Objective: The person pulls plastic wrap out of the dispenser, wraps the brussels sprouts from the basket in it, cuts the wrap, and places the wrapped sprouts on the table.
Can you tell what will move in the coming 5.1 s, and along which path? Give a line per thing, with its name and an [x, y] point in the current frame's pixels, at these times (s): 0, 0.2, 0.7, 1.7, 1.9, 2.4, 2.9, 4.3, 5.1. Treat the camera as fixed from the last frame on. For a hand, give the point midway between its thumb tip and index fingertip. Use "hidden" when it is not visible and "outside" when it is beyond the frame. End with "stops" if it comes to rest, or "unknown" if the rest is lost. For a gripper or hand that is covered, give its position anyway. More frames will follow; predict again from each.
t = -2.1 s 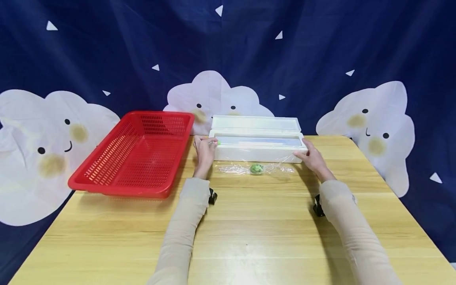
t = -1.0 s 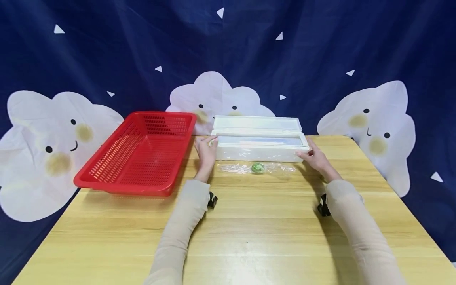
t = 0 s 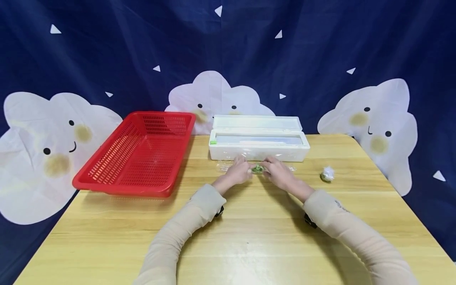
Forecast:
left hand: [253, 170] [249, 164] [219, 143] [219, 145] [219, 145] [218, 147] [218, 157] [217, 172] [217, 170]
right hand: [261, 168] [266, 163] [298, 146] [297, 146] [298, 147] [301, 149] [302, 160] [297, 173] [297, 175]

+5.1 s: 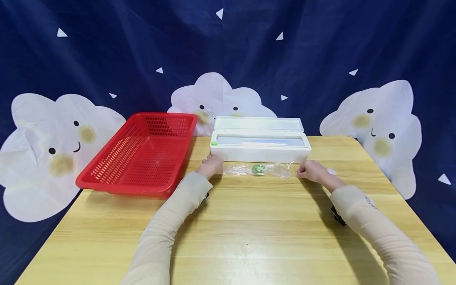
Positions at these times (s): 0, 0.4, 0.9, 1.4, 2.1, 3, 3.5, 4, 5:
green brussels sprout: [258, 169] [258, 169] [259, 168] [260, 168] [260, 170] [262, 183] [259, 191] [258, 195] [257, 191]
sheet of clear plastic wrap: [258, 169] [257, 170] [258, 169] [258, 169] [262, 174] [265, 196] [259, 203] [256, 206] [253, 190]
left hand: [218, 170] [219, 168] [256, 168] [257, 172] [259, 170] [262, 185] [260, 191] stops
right hand: [298, 177] [295, 175] [262, 167] [261, 170] [264, 178] [265, 192] [262, 198] [264, 209] [257, 199]

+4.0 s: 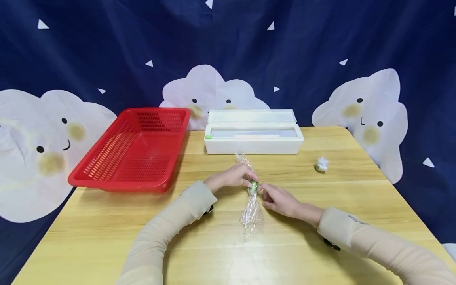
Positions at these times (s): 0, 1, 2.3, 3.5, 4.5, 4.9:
sheet of clear plastic wrap: [252, 198] [248, 182] [249, 175] stops
left hand: [254, 186] [256, 185] [246, 193] [253, 187] [253, 195] [252, 194]
right hand: [260, 200] [253, 191] [255, 186] [255, 179] stops

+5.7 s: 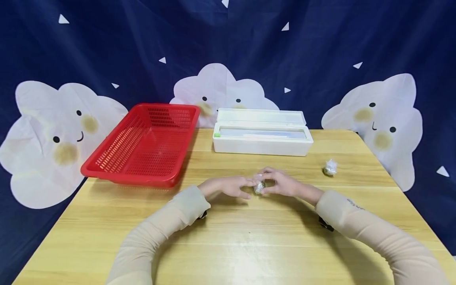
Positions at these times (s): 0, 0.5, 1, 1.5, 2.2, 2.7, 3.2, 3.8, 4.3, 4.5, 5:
left hand: [255, 191] [253, 187] [259, 190] [261, 188] [263, 183] [261, 184] [259, 185] [257, 185] [260, 184] [262, 183] [264, 183]
right hand: [257, 187] [259, 189] [261, 186] [261, 190] [265, 185] [263, 184] [264, 182] [259, 182] [263, 183] [264, 183] [267, 184]

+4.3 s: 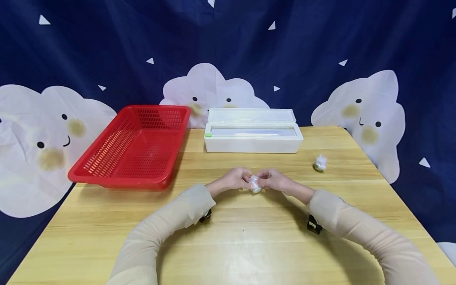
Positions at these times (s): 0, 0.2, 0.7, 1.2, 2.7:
green brussels sprout: [255, 187] [256, 183] [258, 181] [259, 184] [327, 181]
sheet of clear plastic wrap: [255, 184] [257, 181] [259, 181] [259, 187] [324, 182]
left hand: [252, 183] [254, 181] [256, 181] [257, 186] [230, 186]
right hand: [255, 181] [257, 181] [260, 183] [259, 184] [324, 183]

